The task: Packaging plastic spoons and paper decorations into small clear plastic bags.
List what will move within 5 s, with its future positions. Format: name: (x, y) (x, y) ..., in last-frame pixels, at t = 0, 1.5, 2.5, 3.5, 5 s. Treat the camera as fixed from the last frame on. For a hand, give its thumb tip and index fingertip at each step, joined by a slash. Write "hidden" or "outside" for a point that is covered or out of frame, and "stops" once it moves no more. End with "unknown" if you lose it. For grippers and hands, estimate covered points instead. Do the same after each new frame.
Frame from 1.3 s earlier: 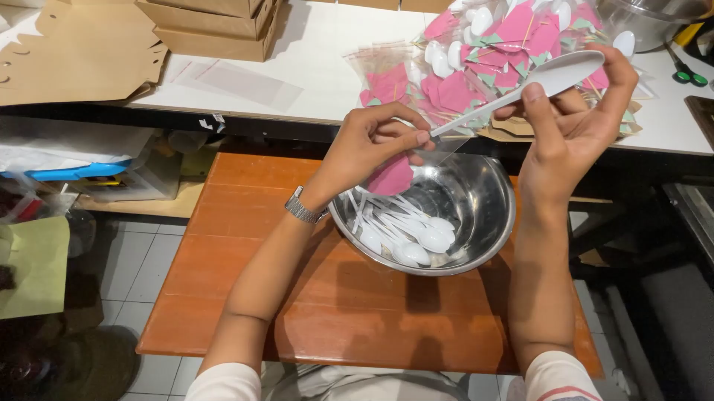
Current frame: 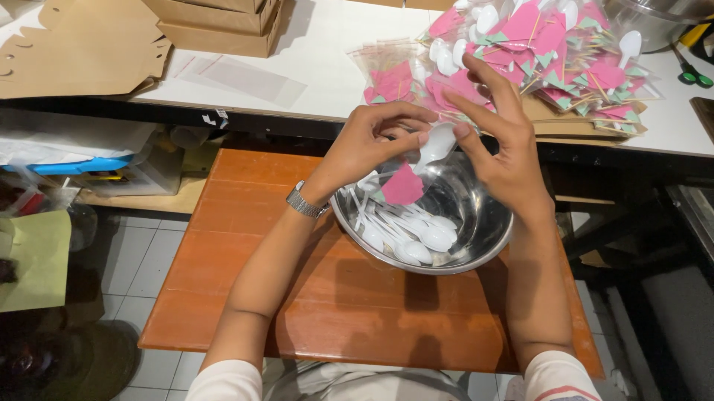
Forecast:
white plastic spoon: (430, 156) (439, 87) (424, 81) (438, 44) (438, 51)
clear bag with pink paper decoration: (415, 173) (432, 108) (433, 86) (441, 52) (441, 73)
clear bag with pink paper decoration: hidden (336, 85) (318, 77) (279, 57) (396, 168)
left hand: (429, 135)/(438, 123) (345, 101)/(341, 85) (321, 60)/(330, 56) (282, 43)/(296, 45) (426, 163)/(426, 143)
right hand: (456, 122)/(442, 93) (420, 233)/(428, 228) (427, 110)/(449, 115) (386, 63)/(392, 50) (485, 137)/(483, 121)

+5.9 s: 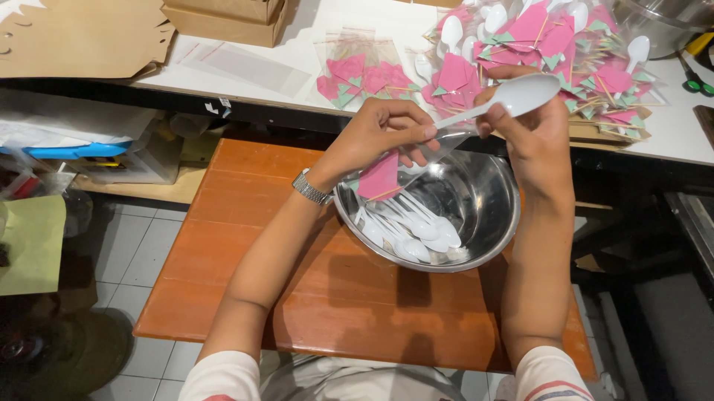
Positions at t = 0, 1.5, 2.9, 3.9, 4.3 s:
white plastic spoon: (496, 106) (455, 68) (450, 42) stops
clear bag with pink paper decoration: (393, 167) (461, 86) (446, 69) stops
white plastic spoon: hidden hidden (448, 194) (548, 105) (485, 125)
clear bag with pink paper decoration: hidden (345, 74) (342, 63) (414, 131) (422, 161)
left hand: (435, 133)/(435, 138) (331, 68)/(315, 64) (354, 63)/(330, 41) (440, 136)/(438, 133) (445, 146)/(449, 145)
right hand: (488, 103)/(491, 77) (469, 100)/(479, 56) (456, 178)/(449, 178) (612, 89)/(604, 92) (526, 96)/(544, 87)

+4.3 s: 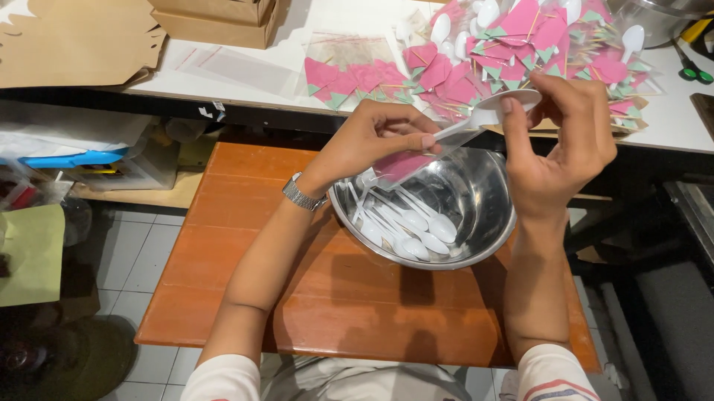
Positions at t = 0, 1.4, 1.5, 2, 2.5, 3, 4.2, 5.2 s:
white plastic spoon: hidden hidden hidden hidden hidden (508, 122) (616, 109) (460, 118)
clear bag with pink paper decoration: hidden (318, 67) (318, 67) (311, 55) (329, 56) (375, 121) (423, 160) (409, 163)
left hand: (435, 142)/(440, 142) (360, 93)/(350, 80) (347, 74)/(337, 60) (303, 74)/(304, 65) (341, 41)/(383, 59) (391, 89)/(404, 61) (454, 147)/(454, 145) (443, 143)/(453, 145)
right hand: (514, 89)/(532, 80) (395, 95)/(394, 96) (378, 170)/(389, 171) (420, 230)/(427, 226) (423, 222)/(421, 215) (493, 149)/(498, 119) (654, 103)/(657, 51) (474, 108)/(522, 83)

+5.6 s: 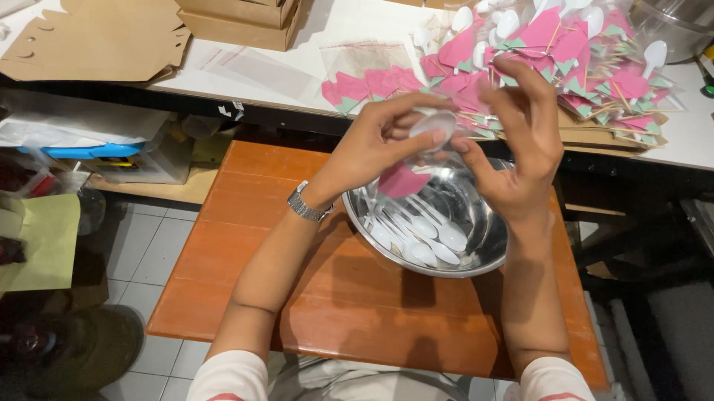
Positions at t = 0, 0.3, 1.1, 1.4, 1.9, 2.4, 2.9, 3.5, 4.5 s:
white plastic spoon: (424, 145) (391, 103) hidden hidden hidden hidden hidden hidden hidden
clear bag with pink paper decoration: (409, 167) (397, 139) hidden hidden hidden hidden hidden hidden hidden
white plastic spoon: hidden hidden hidden hidden hidden (442, 205) (621, 93) (611, 164) (512, 147)
clear bag with pink paper decoration: hidden hidden (350, 81) (350, 81) (355, 68) (382, 113) (397, 150) (450, 171) (439, 193)
left hand: (444, 138)/(458, 107) (400, 75)/(391, 54) (339, 76)/(341, 70) (359, 80)/(327, 87) (359, 64)/(338, 16) (386, 68)/(401, 48) (430, 123)/(434, 115) (479, 174)/(477, 168) (470, 179)/(475, 180)
right hand: (458, 134)/(479, 80) (407, 162)/(401, 151) (405, 163)/(414, 170) (441, 240)/(454, 227) (458, 236)/(457, 224) (465, 217)/(468, 209) (575, 150)/(599, 111) (674, 155)/(658, 148) (509, 131)/(585, 116)

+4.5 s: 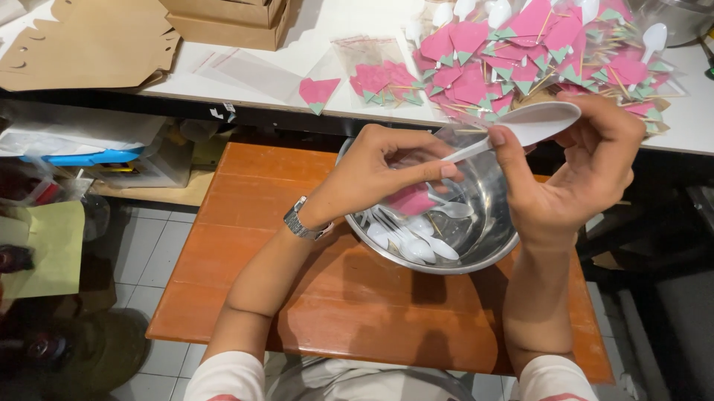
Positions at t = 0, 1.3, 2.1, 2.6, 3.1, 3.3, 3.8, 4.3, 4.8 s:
white plastic spoon: (496, 138) (499, 25) hidden hidden hidden hidden hidden hidden hidden
clear bag with pink paper decoration: (424, 187) (477, 37) hidden hidden hidden hidden hidden hidden hidden
white plastic spoon: hidden hidden hidden hidden (469, 160) (623, 82) (566, 108) (491, 130) (440, 160)
clear bag with pink paper decoration: (320, 86) (320, 86) (304, 47) (374, 101) (380, 127) (389, 137) (403, 136) (406, 173) (409, 178)
left hand: (454, 171)/(460, 172) (338, 78)/(325, 73) (308, 43)/(307, 43) (388, 79)/(384, 59) (396, 77)/(412, 74) (410, 115)/(415, 107) (427, 129)/(425, 123) (433, 156)/(438, 145) (433, 157)/(440, 148)
right hand: (493, 121)/(568, 103) (492, 20)/(511, 18) (462, 228)/(454, 213) (469, 234)/(457, 231) (494, 152)/(494, 136) (703, 109)/(695, 92) (646, 95)/(644, 91) (539, 104)/(539, 90) (486, 113)/(487, 110)

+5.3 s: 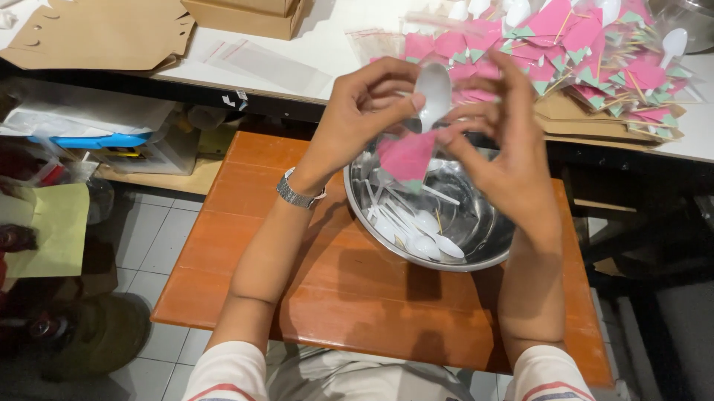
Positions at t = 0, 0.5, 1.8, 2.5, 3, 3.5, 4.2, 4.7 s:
white plastic spoon: (430, 114) (467, 43) hidden hidden hidden hidden hidden hidden
clear bag with pink paper decoration: (413, 145) (462, 73) hidden hidden hidden hidden hidden hidden
white plastic spoon: hidden hidden hidden (528, 132) (607, 96) (612, 100) (626, 91) (454, 127)
clear bag with pink paper decoration: hidden (381, 67) (360, 11) (392, 107) (411, 140) (404, 150) (437, 137) (428, 153)
left hand: (424, 106)/(425, 79) (392, 69)/(385, 63) (357, 46)/(348, 19) (408, 79)/(415, 42) (448, 112)/(455, 110) (439, 107)/(436, 102) (457, 130)/(448, 81) (451, 123)/(453, 107)
right hand: (437, 129)/(487, 50) (470, 102)/(468, 84) (434, 190)/(416, 178) (519, 131)/(554, 73) (627, 78)/outside (633, 86)/outside (655, 84)/outside (480, 120)/(481, 68)

